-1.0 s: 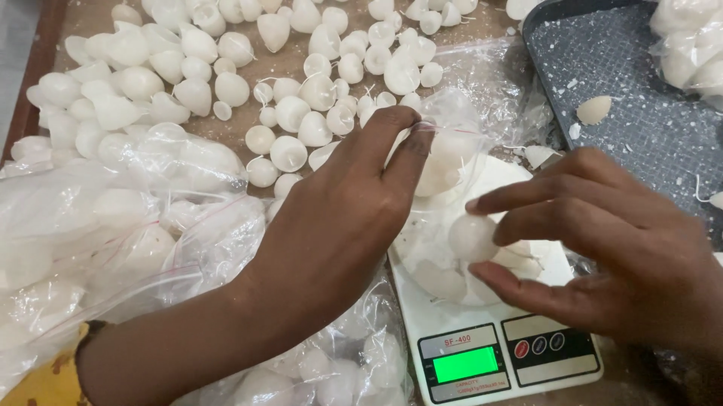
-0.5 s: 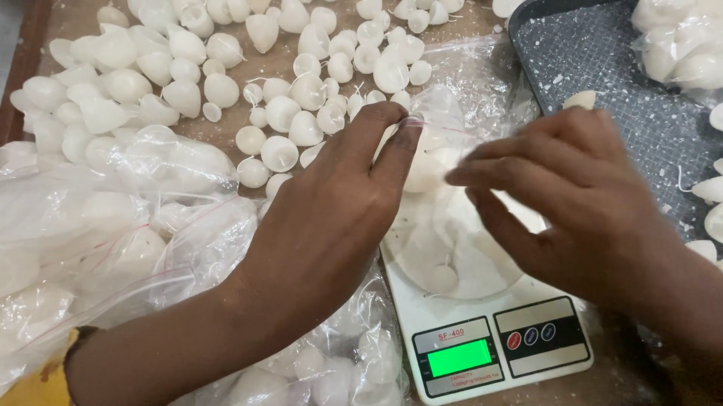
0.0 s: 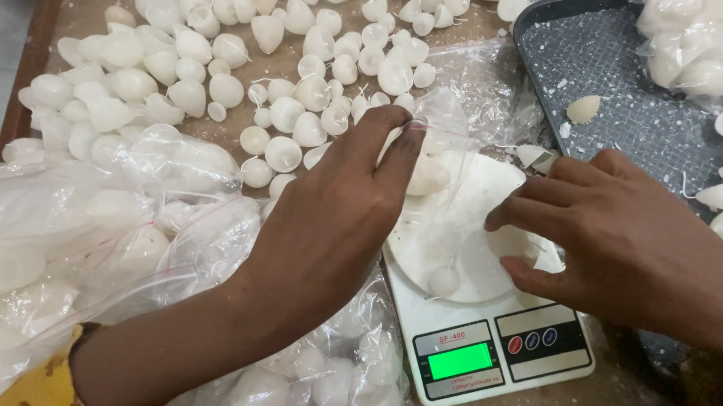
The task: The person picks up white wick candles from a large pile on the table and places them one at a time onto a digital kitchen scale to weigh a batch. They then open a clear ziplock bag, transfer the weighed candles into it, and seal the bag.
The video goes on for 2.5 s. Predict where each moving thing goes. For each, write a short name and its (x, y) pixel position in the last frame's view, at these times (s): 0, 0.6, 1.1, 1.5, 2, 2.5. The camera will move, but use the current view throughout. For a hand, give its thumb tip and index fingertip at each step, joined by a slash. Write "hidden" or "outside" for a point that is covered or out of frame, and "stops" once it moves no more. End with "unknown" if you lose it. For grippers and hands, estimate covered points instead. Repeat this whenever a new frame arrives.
clear ziplock bag: (435, 152) (433, 152) (435, 152) (435, 146) (492, 203) (479, 209)
cream wick candle: (512, 244) (485, 284) hidden hidden hidden hidden
left hand: (365, 184)/(400, 120) (361, 184)/(398, 121) (360, 187)/(395, 119) (348, 206)/(371, 188) (419, 155)/(419, 120) (404, 164)/(410, 146)
right hand: (506, 269)/(499, 222) (451, 299)/(445, 263) (482, 181)/(472, 161) (496, 154)/(503, 133) (620, 157)/(611, 160) (596, 175)/(599, 180)

